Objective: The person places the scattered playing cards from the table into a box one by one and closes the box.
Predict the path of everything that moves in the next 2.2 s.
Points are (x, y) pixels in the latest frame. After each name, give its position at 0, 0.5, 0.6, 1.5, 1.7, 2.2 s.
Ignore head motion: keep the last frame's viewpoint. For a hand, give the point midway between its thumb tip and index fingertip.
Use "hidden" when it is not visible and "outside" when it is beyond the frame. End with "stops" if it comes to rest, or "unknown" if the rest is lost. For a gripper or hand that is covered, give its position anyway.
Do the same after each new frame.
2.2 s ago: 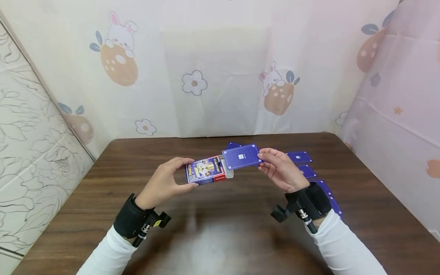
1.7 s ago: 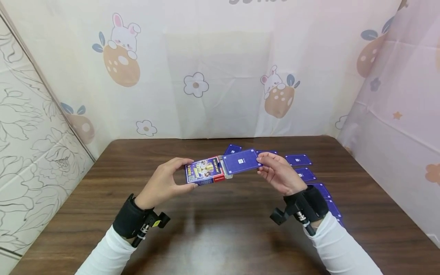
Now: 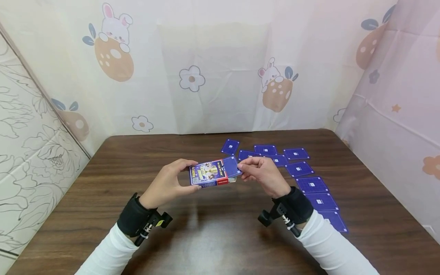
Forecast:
right hand: (246, 167) (240, 172) (240, 174) (247, 159) (247, 152) (241, 147)

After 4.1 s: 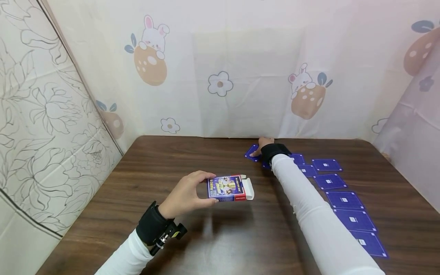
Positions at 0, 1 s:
right hand: (263, 150) (271, 141)

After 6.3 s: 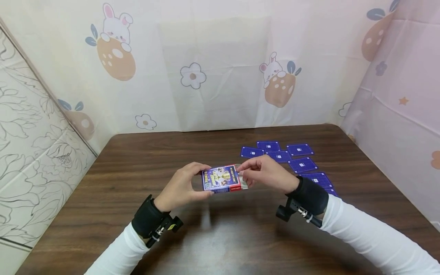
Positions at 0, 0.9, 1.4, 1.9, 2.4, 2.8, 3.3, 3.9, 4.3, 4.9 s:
purple and red playing card box: (221, 179) (216, 176) (215, 177) (215, 177) (216, 177) (220, 175) (218, 172) stops
purple-backed playing card: (252, 152) (252, 152) (252, 153) (251, 152) (248, 150) (253, 147) (254, 153) (249, 159) (248, 160) (245, 164)
left hand: (219, 182) (213, 179) (212, 180) (211, 181) (213, 180) (217, 178) (215, 176) stops
right hand: (246, 174) (268, 153) (269, 154) (269, 153) (268, 146) (273, 141) (275, 145) (271, 148) (269, 150) (264, 153)

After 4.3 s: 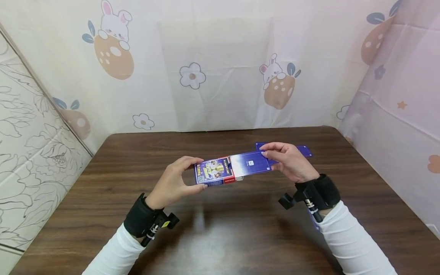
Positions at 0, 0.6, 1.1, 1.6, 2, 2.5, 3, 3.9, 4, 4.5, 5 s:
purple and red playing card box: (214, 171) (216, 173) (218, 175) (219, 177) (220, 177) (221, 178) (221, 179) (222, 178) (222, 178) (221, 175) (221, 175)
purple-backed playing card: (250, 163) (247, 167) (244, 170) (244, 171) (242, 173) (239, 175) (237, 175) hidden hidden hidden hidden
left hand: (211, 175) (212, 177) (214, 178) (216, 179) (217, 180) (217, 181) (218, 181) (218, 182) (218, 182) (217, 179) (217, 177)
right hand: (269, 152) (264, 155) (256, 159) (253, 162) (250, 163) (247, 167) (243, 169) (299, 188) (307, 196) (348, 226) (352, 228)

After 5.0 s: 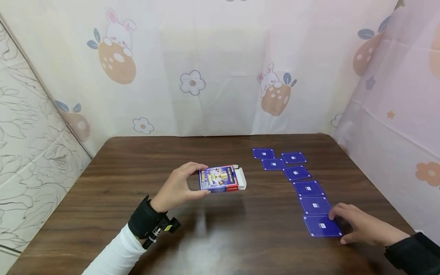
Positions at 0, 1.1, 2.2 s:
purple-backed playing card: (322, 225) (319, 231) (301, 206)
right hand: (344, 233) (334, 232) (309, 205)

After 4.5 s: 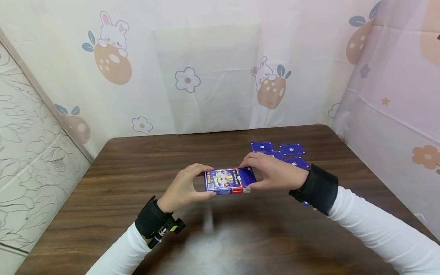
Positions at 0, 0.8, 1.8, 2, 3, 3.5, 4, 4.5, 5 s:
purple and red playing card box: (224, 181) (219, 180) (221, 181) (220, 180) (217, 177) stops
left hand: (221, 183) (216, 181) (218, 183) (218, 184) (214, 180) stops
right hand: (250, 181) (255, 180) (246, 178) (245, 179) (268, 172) (319, 196) (329, 202) (330, 204) (331, 198)

